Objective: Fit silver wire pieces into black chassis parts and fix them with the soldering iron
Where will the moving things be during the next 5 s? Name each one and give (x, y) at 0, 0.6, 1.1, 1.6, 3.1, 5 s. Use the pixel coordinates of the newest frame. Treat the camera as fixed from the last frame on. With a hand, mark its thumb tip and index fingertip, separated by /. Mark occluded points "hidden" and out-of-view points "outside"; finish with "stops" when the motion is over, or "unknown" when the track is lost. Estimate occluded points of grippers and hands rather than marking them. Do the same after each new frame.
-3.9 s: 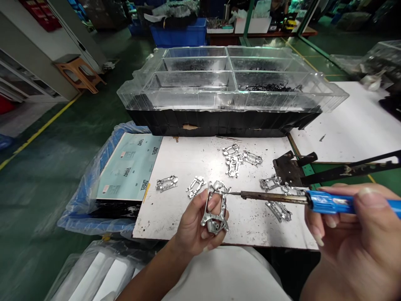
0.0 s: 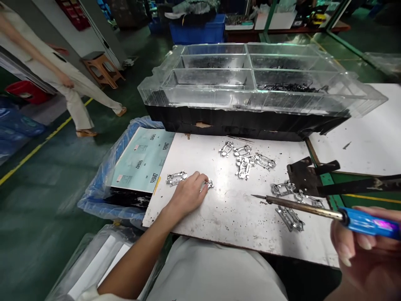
blue-handled soldering iron: hidden hidden (346, 210) (329, 207) (327, 224) hidden
silver frame piece: (206, 185) (211, 180) (224, 201) (225, 204) (217, 194) (222, 170)
left hand: (203, 186)/(205, 184) (210, 188)/(208, 188) (215, 181)/(218, 205) (216, 185)/(220, 208) (209, 175)/(214, 196) (228, 176)/(223, 176)

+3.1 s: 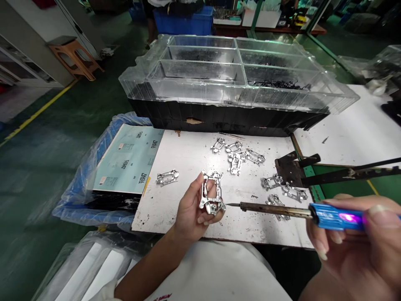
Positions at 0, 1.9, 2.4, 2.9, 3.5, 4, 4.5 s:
blue-handled soldering iron: (317, 215) hidden hidden hidden (329, 206) stops
silver frame piece: (212, 193) (215, 168) (220, 167) stops
silver frame piece: (167, 177) (167, 177) (171, 182) (227, 208) (240, 207) stops
left hand: (203, 174)/(209, 195) (221, 174)/(216, 174) (171, 187)/(171, 186) (216, 185)/(217, 204) (221, 184)/(223, 208) stops

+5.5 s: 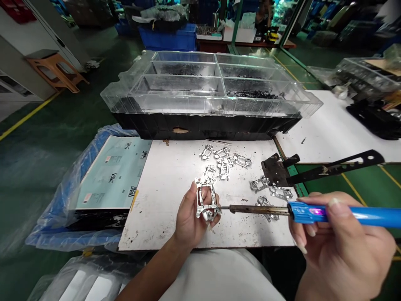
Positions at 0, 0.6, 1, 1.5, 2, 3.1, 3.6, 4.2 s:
blue-handled soldering iron: (297, 212) (296, 213) (296, 213) (297, 216) (378, 238) hidden (283, 192) (288, 198)
silver frame piece: (207, 201) (204, 202) (204, 203) (204, 204) (225, 177) hidden hidden hidden
left hand: (195, 182)/(203, 204) (193, 182)/(200, 206) (193, 182)/(198, 207) (191, 184)/(199, 210) (230, 180)/(224, 185) (243, 190)/(242, 166) (232, 172)/(229, 156) (221, 175)/(219, 158)
right hand: (332, 201)/(309, 203) (328, 205)/(310, 206) (329, 206)/(309, 206) (335, 211)/(311, 208) outside unknown

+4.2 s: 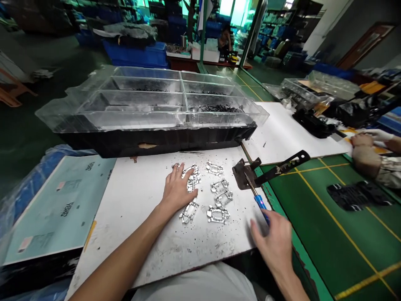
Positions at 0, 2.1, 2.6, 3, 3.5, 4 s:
bunch of silver frame pieces: (191, 178) (280, 84) (276, 137) (273, 144) stops
small bunch of silver frame pieces: (221, 201) (297, 138) (296, 141) stops
left hand: (195, 188)/(193, 170) (274, 85)/(275, 77) (282, 135)/(276, 133) (300, 123)/(295, 123) (186, 200)/(179, 184) (172, 210)/(181, 194)
right hand: (249, 221)/(258, 207) (302, 135)/(303, 129) unknown

